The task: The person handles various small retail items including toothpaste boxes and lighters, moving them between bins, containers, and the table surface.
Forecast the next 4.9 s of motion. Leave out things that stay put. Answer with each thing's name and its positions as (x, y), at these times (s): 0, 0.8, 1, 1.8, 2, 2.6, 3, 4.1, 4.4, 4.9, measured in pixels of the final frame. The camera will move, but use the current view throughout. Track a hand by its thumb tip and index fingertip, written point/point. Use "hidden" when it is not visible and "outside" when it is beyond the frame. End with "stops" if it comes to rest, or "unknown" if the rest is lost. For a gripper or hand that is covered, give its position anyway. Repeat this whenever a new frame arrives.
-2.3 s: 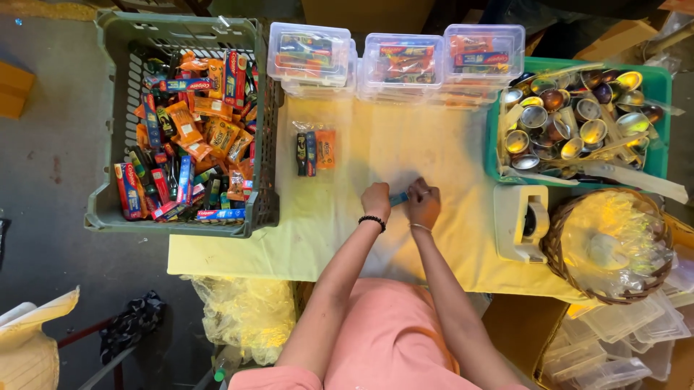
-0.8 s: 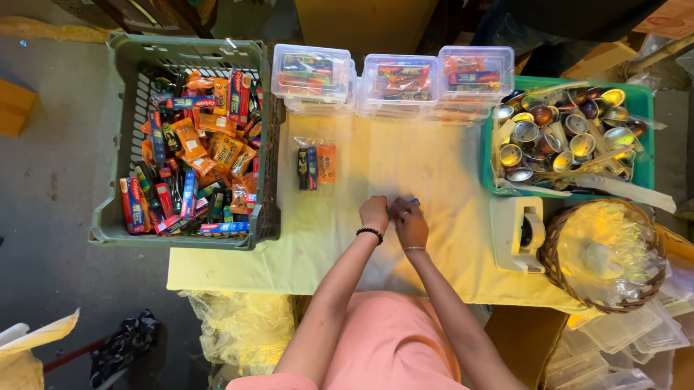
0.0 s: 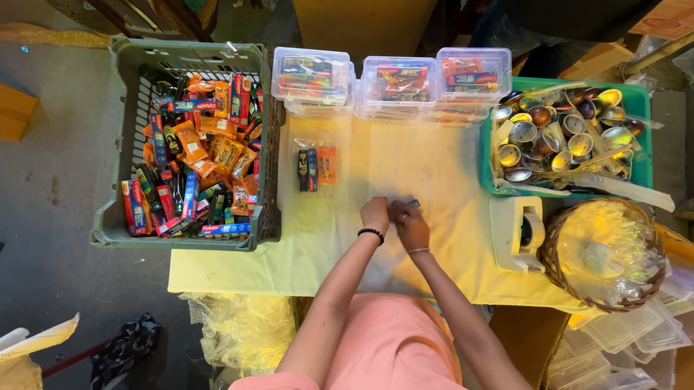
small blue and red toothpaste box: (403, 205) (404, 206) (396, 212) (393, 212) (391, 212) (395, 210) (396, 209) (401, 207) (404, 207) (414, 245)
small brown wiping cloth: (397, 209) (399, 210) (413, 202) (408, 203) (403, 203) (413, 202) (416, 199) (398, 212) (437, 205) (420, 219)
left hand: (378, 212)/(382, 212) (379, 213)/(381, 214) (379, 214)/(382, 212) (378, 212)/(381, 210) (380, 212)/(382, 209) (382, 214)/(383, 210) (383, 214)/(382, 209) (380, 208)/(382, 209) (386, 218)/(387, 207) (413, 251)/(414, 255)
right hand: (398, 214)/(396, 207) (399, 214)/(396, 205) (406, 207)/(404, 203) (402, 207)/(400, 201) (400, 209)/(397, 204) (405, 210)/(401, 204) (405, 204)/(403, 199) (396, 213)/(393, 206) (437, 198)/(437, 191) (413, 224)/(413, 226)

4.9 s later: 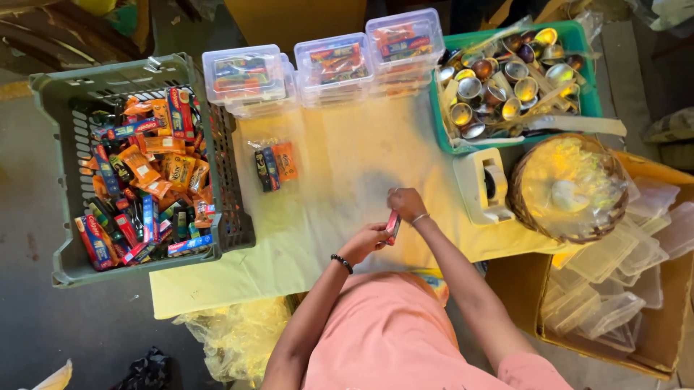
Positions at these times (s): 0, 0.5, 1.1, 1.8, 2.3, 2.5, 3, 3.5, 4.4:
small blue and red toothpaste box: (393, 223) (375, 207) (366, 221) (381, 224) (365, 187) (361, 185) (378, 196) (382, 185) (388, 165)
small brown wiping cloth: (394, 197) hidden hidden hidden (413, 177) (413, 177) (413, 177) (413, 200) (404, 203)
left hand: (391, 229)/(393, 233) (382, 221)/(384, 222) (370, 219)/(375, 214) (375, 219)/(382, 214) (363, 200)/(366, 196) (359, 196)/(361, 193) (381, 207)/(375, 201) (410, 220)/(397, 212) (375, 176)/(367, 162)
right hand: (388, 203)/(389, 205) (388, 199)/(377, 211) (367, 197)/(367, 183) (380, 190)/(376, 176) (446, 198)/(440, 190) (453, 217)/(445, 209) (416, 208)/(411, 195) (409, 215)/(399, 211) (407, 221)/(406, 214)

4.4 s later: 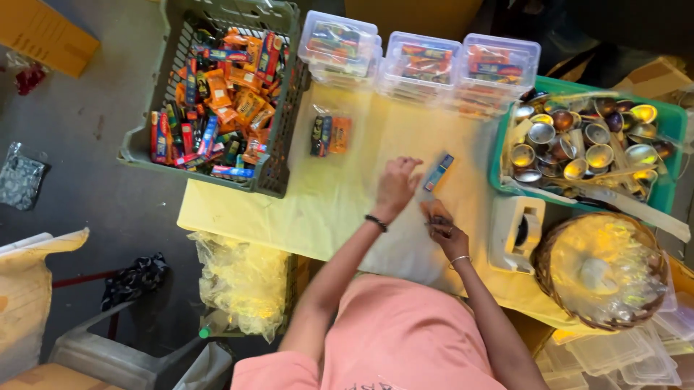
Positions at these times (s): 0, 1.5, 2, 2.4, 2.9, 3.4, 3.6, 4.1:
orange soap packet: hidden hidden hidden hidden hidden (206, 103) (205, 110) (363, 198)
small black and green tube: hidden hidden hidden (225, 114) (238, 129) (209, 117) (212, 126) hidden
left hand: (417, 175)/(414, 160) (192, 110)/(176, 90) (190, 104)/(183, 92) (228, 106)/(226, 92) (237, 134)/(233, 113) (216, 105)/(208, 103) (220, 103)/(212, 102) (362, 202)/(360, 187)

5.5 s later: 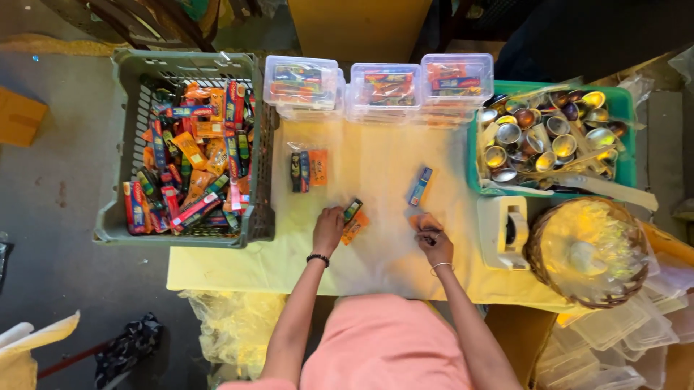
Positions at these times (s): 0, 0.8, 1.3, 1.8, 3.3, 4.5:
small brown wiping cloth: (425, 225) (418, 220) (435, 218) (390, 200) (386, 202) (377, 170)
orange soap packet: (355, 226) (361, 226) (395, 203) (378, 210) (375, 210) (366, 171)
small black and green tube: (351, 210) (305, 240) stops
left hand: (344, 216)/(344, 208) (359, 245)/(345, 228) (384, 219)/(380, 200) (373, 233)/(375, 216) (373, 232)/(371, 215) (370, 229)/(359, 203)
right hand: (419, 239)/(420, 233) (398, 228)/(398, 221) (433, 228)/(434, 213) (392, 209)/(385, 204) (387, 205)/(386, 199) (374, 175)/(372, 169)

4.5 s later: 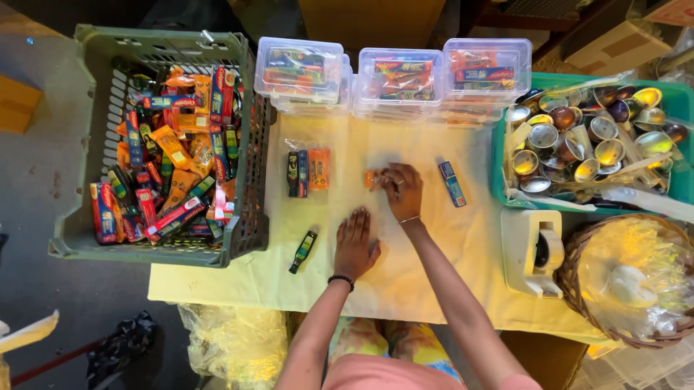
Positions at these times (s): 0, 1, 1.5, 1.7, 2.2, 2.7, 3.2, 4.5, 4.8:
small brown wiping cloth: (388, 178) (383, 204) (378, 209) (383, 208) (378, 200) (378, 201) (375, 223) (379, 204) (386, 186)
orange soap packet: (375, 179) (369, 210) (383, 200) (376, 205) (368, 209) (367, 209) (379, 189) (384, 193) (376, 205)
right hand: (384, 184)/(382, 177) (378, 214)/(374, 200) (387, 213)/(377, 205) (393, 216)/(380, 207) (375, 216)/(365, 204) (373, 212)/(366, 200) (378, 224)/(374, 215) (372, 213)/(373, 198) (378, 192)/(377, 185)

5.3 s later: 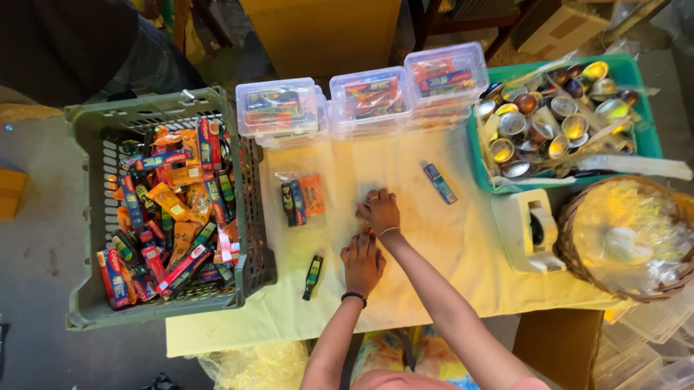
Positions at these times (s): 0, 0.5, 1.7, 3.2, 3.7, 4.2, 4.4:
small brown wiping cloth: (371, 206) (373, 221) (373, 199) (401, 205) (410, 188) (427, 204) (399, 199)
orange soap packet: (367, 220) hidden (359, 203) (400, 223) (408, 200) (396, 195) (397, 188)
left hand: (378, 252)/(371, 235) (382, 250)/(374, 240) (378, 230)/(364, 209) (415, 260)/(415, 238) (412, 254)/(408, 230) (414, 247)/(406, 221) (411, 236)/(395, 210)
right hand: (361, 204)/(370, 198) (363, 224)/(374, 220) (373, 195)/(374, 189) (395, 210)/(400, 195) (396, 187)/(413, 185) (422, 193)/(427, 199) (395, 189)/(404, 189)

